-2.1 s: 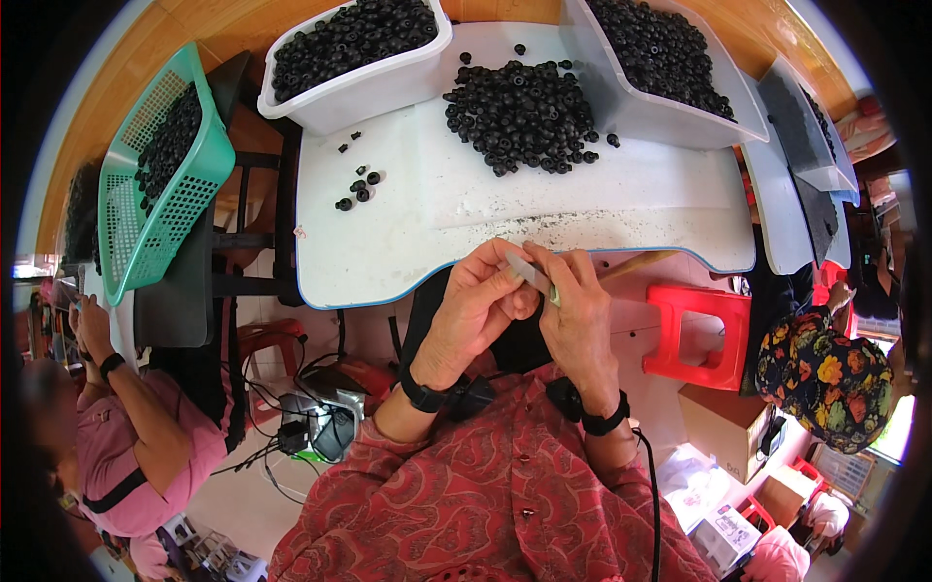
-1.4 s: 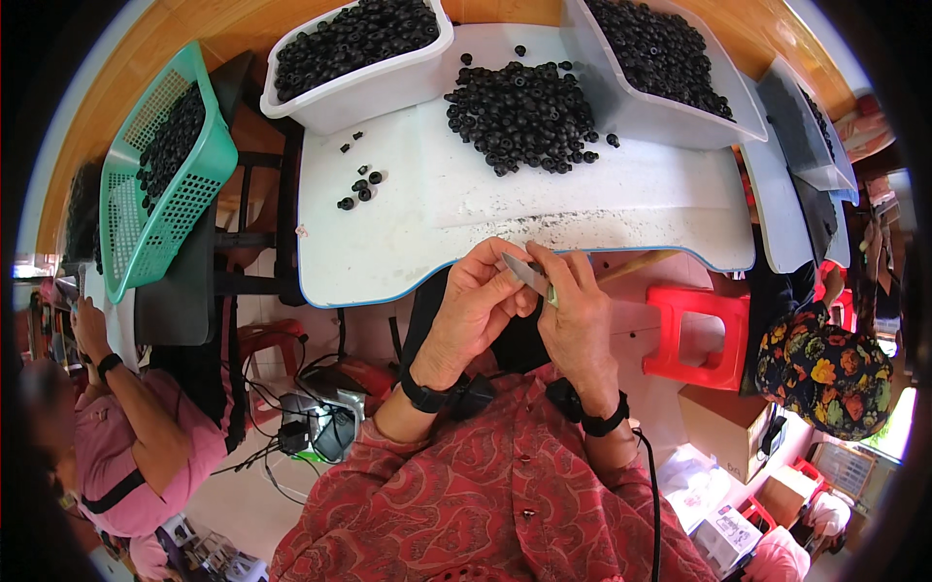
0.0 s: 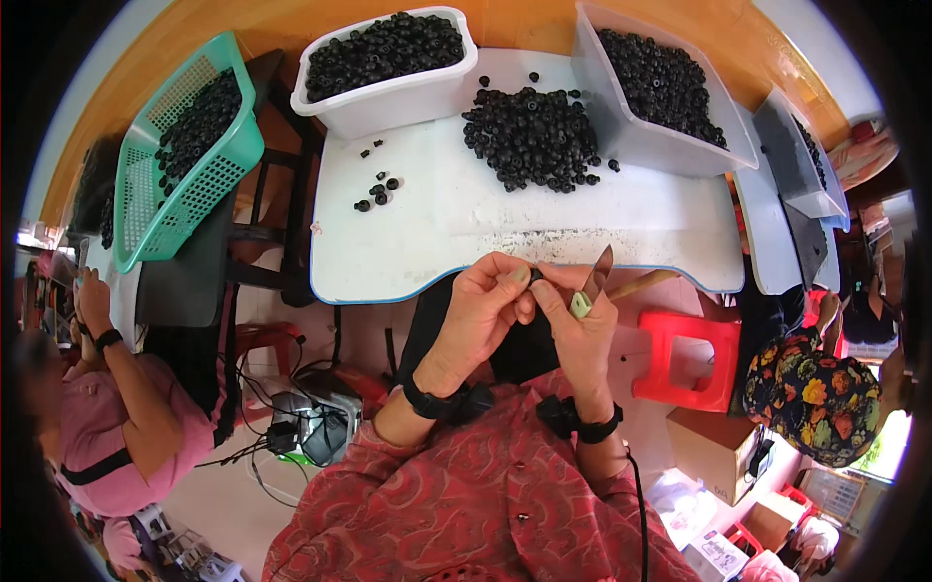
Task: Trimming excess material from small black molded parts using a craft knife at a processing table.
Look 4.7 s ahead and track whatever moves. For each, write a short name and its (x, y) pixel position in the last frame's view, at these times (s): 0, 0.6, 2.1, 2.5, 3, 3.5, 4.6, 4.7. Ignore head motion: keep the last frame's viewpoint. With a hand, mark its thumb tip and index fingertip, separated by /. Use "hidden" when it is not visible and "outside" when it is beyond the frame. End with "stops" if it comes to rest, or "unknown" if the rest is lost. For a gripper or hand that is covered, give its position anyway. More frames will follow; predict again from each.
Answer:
craft knife with pale green handle: (585, 298) (564, 280) (589, 283) (605, 302) (605, 310) (605, 313) (541, 309) (541, 309)
small black molded part: (534, 276) (496, 223) hidden hidden hidden hidden hidden hidden
small black molded part: hidden hidden (521, 218) (542, 275) (547, 285) (548, 291) (535, 293) (535, 294)
left hand: (518, 268)/(527, 271) (484, 214)/(486, 220) (519, 227)/(519, 206) (534, 284)/(540, 255) (534, 288)/(548, 264) (536, 297)/(544, 279) (519, 295)/(527, 279) (519, 296)/(527, 279)
right hand: (542, 286)/(546, 267) (535, 281)/(542, 282) (558, 281)/(563, 281) (569, 287)/(568, 272) (573, 293)/(566, 277) (561, 300)/(560, 287) (545, 309)/(540, 276) (545, 309)/(539, 275)

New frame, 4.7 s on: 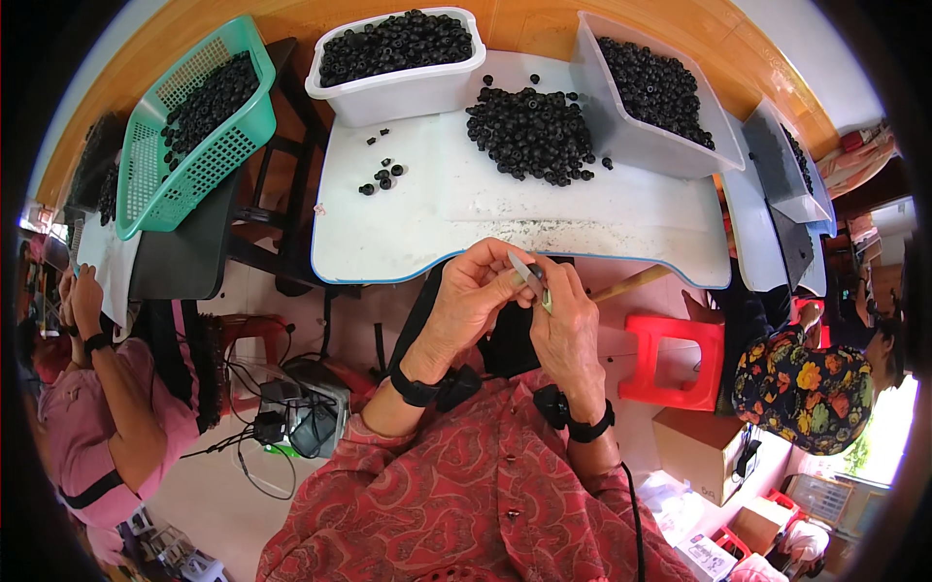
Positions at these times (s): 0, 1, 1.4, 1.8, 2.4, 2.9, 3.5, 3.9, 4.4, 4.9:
craft knife with pale green handle: (539, 290) (589, 288) (598, 310) (592, 296) (571, 270) (530, 269) (536, 265) (527, 269) (565, 263) (561, 256)
small black molded part: (534, 272) (535, 288) (537, 308) (538, 281) (525, 251) (524, 240) (522, 243) stops
left hand: (519, 273)/(527, 259) (524, 287)/(527, 277) (524, 302)/(527, 297) (522, 274)/(532, 270) (509, 250)/(519, 242) (509, 243)/(517, 231) (509, 248)/(510, 234) (508, 250)/(511, 235) (513, 251)/(513, 242) (510, 238)/(510, 239)
right hand: (542, 290)/(538, 257) (557, 281)/(553, 270) (557, 300)/(549, 306) (560, 283)/(548, 290) (544, 262)/(540, 251) (534, 272)/(530, 227) (538, 270)/(528, 228) (530, 268)/(524, 228) (536, 252)/(534, 233) (528, 247)/(532, 248)

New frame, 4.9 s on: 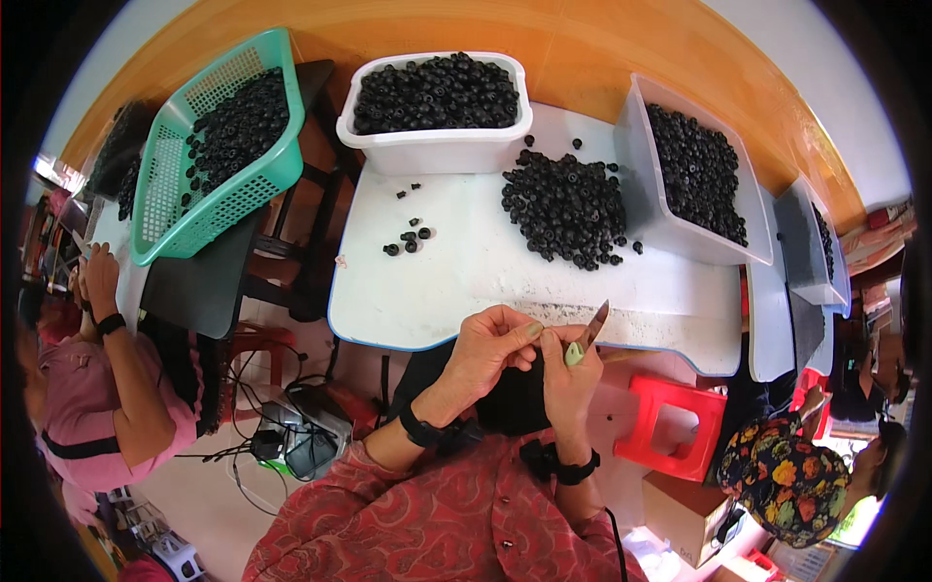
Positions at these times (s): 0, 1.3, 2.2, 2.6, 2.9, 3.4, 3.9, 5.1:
craft knife with pale green handle: (578, 348) (580, 345) (596, 347) (601, 355) (597, 356) (602, 350) (602, 353) (551, 357)
left hand: (531, 324)/(531, 323) (524, 231)/(528, 214) (550, 334)/(556, 319) (548, 335)/(552, 309) (548, 335)/(553, 312) (551, 342)/(558, 321) (549, 344)/(558, 325) (534, 339)/(538, 328)
right hand: (547, 335)/(551, 334) (549, 338)/(550, 341) (569, 329)/(562, 319) (567, 338)/(566, 330) (561, 340)/(564, 336) (572, 335)/(562, 343) (573, 338)/(565, 343) (553, 357)/(550, 323)

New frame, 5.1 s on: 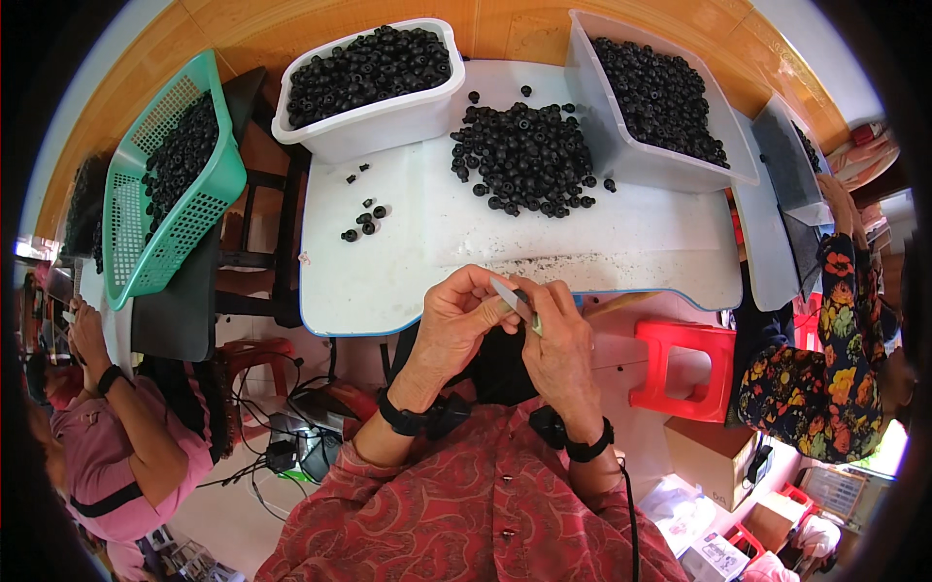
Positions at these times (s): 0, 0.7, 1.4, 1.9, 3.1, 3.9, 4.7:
craft knife with pale green handle: (529, 316) (581, 309) (543, 315) (549, 304) (582, 292) stops
small black molded part: (520, 297) (520, 302) (512, 288) (446, 223) hidden hidden hidden
left hand: (505, 299)/(508, 287) (504, 299)/(509, 292) (500, 287)/(506, 285) (435, 219)/(437, 229) (488, 205)/(480, 194) (505, 265)/(519, 253) (510, 276)/(527, 269)
right hand: (533, 316)/(521, 280) (548, 299)/(539, 279) (520, 299)/(523, 287) (535, 297)/(543, 295) (564, 286)/(570, 285) (536, 284)/(541, 266) (549, 289)/(547, 283)

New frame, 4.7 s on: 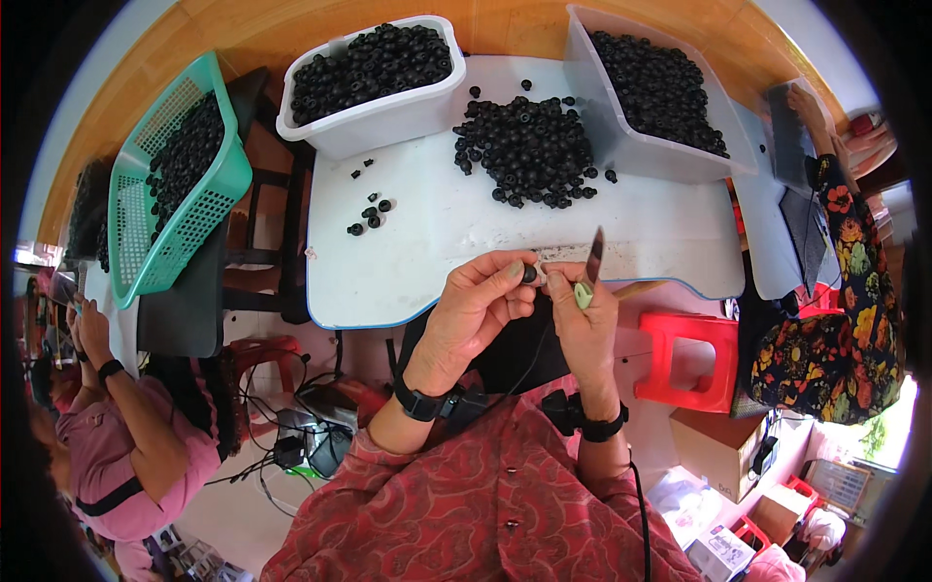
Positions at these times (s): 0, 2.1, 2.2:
small black molded part: (529, 272) (522, 292) (522, 291)
left hand: (514, 265)/(530, 258) (508, 285)/(514, 287) (508, 285)/(514, 287)
right hand: (553, 277)/(551, 272) (537, 283)/(531, 287) (537, 282)/(530, 288)

